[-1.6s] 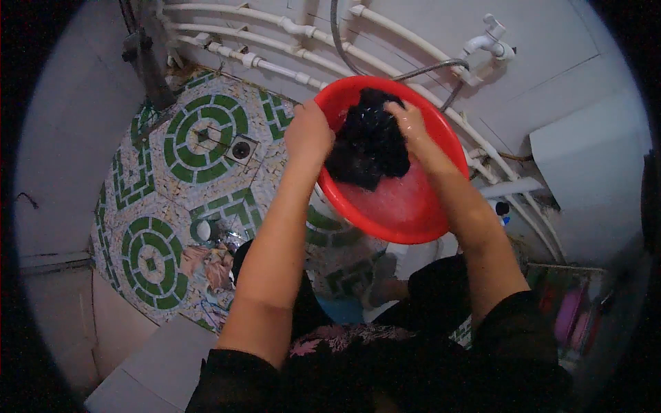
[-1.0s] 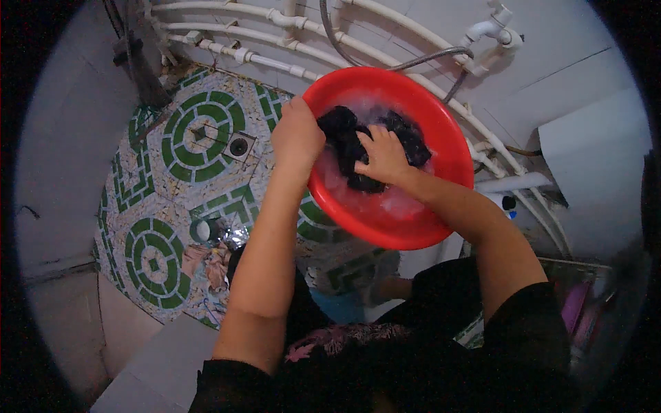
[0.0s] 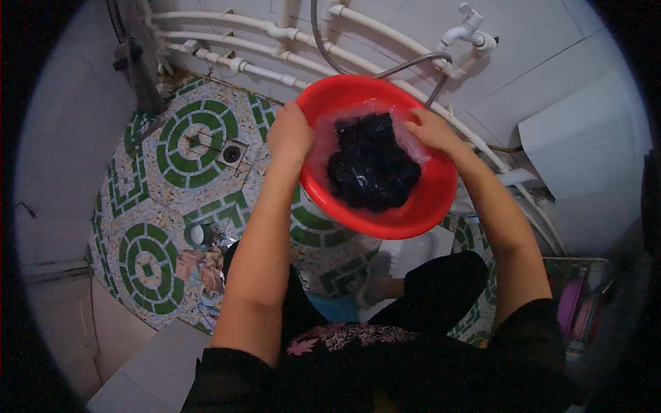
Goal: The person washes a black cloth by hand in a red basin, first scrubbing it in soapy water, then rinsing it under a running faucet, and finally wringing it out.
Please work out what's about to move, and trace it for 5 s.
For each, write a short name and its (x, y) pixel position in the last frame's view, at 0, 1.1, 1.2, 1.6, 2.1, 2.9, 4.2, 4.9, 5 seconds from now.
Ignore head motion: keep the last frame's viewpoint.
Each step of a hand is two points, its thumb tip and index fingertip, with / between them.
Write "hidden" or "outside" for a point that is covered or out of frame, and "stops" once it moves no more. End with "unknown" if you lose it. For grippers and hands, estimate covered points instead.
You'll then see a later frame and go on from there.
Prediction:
black cloth: (372, 165) (371, 155) (366, 162) (351, 149) (370, 140) (367, 174) (359, 161) (377, 168) (372, 165)
right hand: (400, 132)/(400, 118) (411, 156)/(391, 131) (403, 173)/(382, 136) (345, 155)/(355, 138) (377, 118)/(379, 107) (347, 139)/(352, 129) (349, 122)/(358, 117) (389, 164)/(388, 147) (369, 167)/(373, 145)

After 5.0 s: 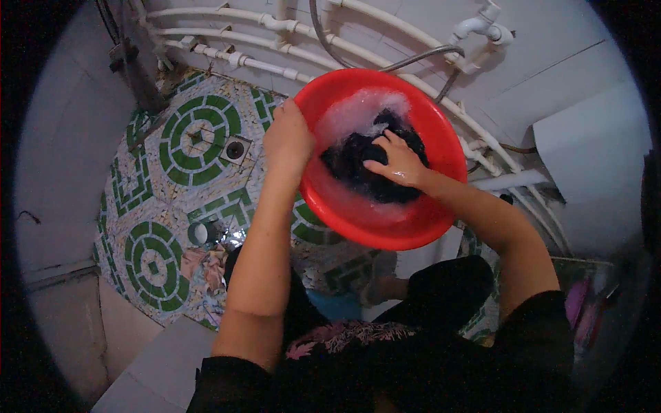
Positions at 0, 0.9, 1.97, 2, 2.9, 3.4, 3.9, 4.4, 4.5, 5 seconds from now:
black cloth: (374, 163) (379, 147) (366, 148) (366, 149) (381, 161) (407, 144) (381, 169) (360, 142) (357, 144) (374, 151)
left hand: (300, 126)/(291, 110) (304, 128)/(292, 110) (301, 128)/(290, 112) (300, 127)/(288, 112) (319, 123)/(303, 108) (303, 120)/(295, 108) (298, 124)/(290, 112) (307, 124)/(291, 110) (309, 124)/(292, 109) (339, 115)/(318, 85)
right hand: (371, 165)/(375, 142) (406, 116)/(394, 116) (389, 117)/(380, 124) (394, 121)/(384, 127) (354, 106)/(360, 103) (440, 81)/(435, 71) (343, 140)/(353, 130) (360, 106)/(369, 85) (359, 137)/(369, 90) (405, 132)/(405, 124)

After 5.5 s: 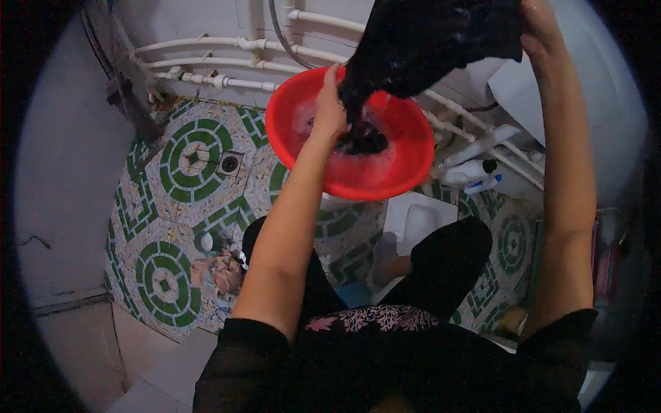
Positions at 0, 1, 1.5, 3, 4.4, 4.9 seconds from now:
black cloth: (413, 50) (377, 109) (398, 114) (378, 80) (316, 51) (349, 71)
left hand: (357, 93)/(342, 69) (370, 64)/(370, 62) (400, 51)/(410, 48) (340, 49)/(341, 43) (282, 85)/(298, 82) (307, 64)/(311, 66)
right hand: outside (371, 94)/(358, 94) (393, 90)/(374, 98) (434, 50)/(400, 51) (333, 101)/(355, 71) (372, 67)/(366, 65)

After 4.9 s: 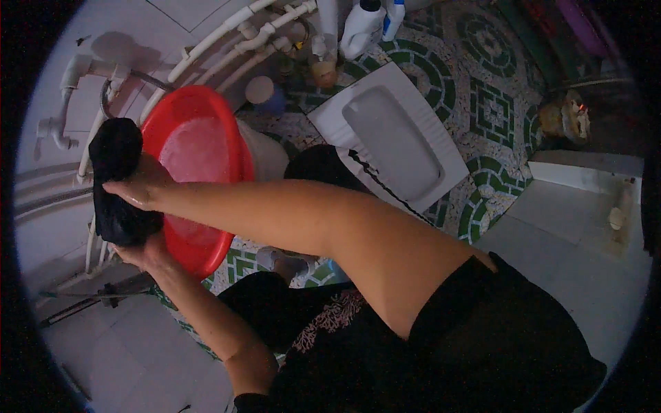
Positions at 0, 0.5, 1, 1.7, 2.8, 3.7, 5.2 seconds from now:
red plastic basin: (194, 178) (194, 178) (194, 178) (207, 162) (232, 131) (176, 166) (182, 210)
black cloth: (120, 184) (130, 180) (134, 193) (124, 248) (116, 218) (240, 136) (192, 164)
left hand: (107, 229)/(116, 203) (103, 226)/(113, 194) (106, 223)/(112, 195) (124, 271)/(122, 249) (116, 266)/(116, 238) (196, 165)/(218, 144) (152, 195)/(172, 163)
right hand: (106, 193)/(116, 166) (117, 178)/(127, 164) (111, 182)/(120, 186) (227, 86)/(231, 73) (244, 29)/(244, 27) (94, 77)/(100, 72) (145, 70)/(145, 58)

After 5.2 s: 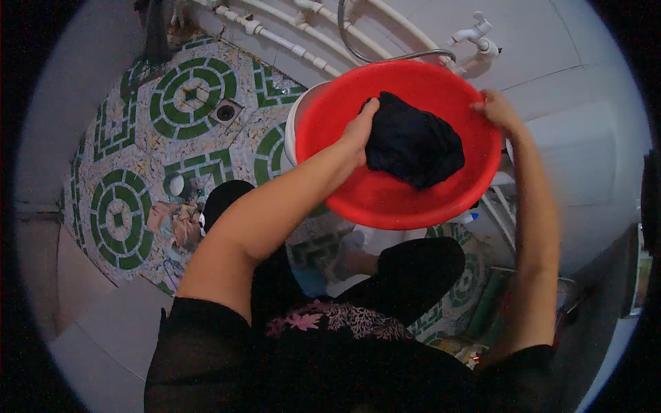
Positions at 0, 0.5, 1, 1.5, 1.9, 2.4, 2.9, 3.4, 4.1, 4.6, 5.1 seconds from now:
red plastic basin: (399, 145) (369, 131) (369, 131) (369, 131) (369, 131) (357, 135) (354, 135) (356, 135) (356, 135) (356, 135) (364, 132)
black cloth: (412, 142) (401, 152) (375, 169) (366, 169) (371, 173) (368, 170) (368, 168) stops
left hand: (382, 99)/(397, 115) (406, 114)/(388, 110) (390, 172)/(387, 146) (387, 169)/(385, 141) (383, 169)/(379, 137) (380, 163)/(377, 133) (373, 170)/(380, 138) stops
right hand: (475, 109)/(476, 102) (488, 81)/(491, 81) (472, 26)/(475, 22) (490, 28)/(498, 24) (440, 116)/(450, 110) (419, 137)/(425, 135) (416, 141)/(421, 139) (417, 142)/(426, 140) (416, 141)/(424, 140) (415, 140)/(423, 139) (465, 90)/(469, 91)

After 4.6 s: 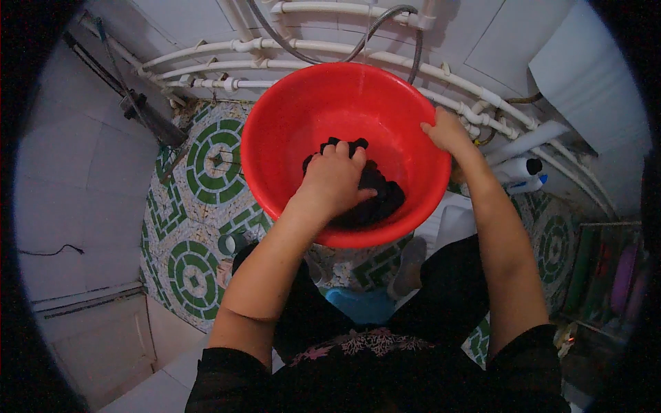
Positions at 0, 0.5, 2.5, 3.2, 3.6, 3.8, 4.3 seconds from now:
left hand: (368, 193)/(360, 149) (372, 189)/(363, 146) (365, 194)/(354, 155) (350, 194)/(331, 154) stops
right hand: (423, 125)/(435, 118) (430, 43)/(442, 39) (437, 65)/(439, 65) (426, 132)/(432, 117) stops

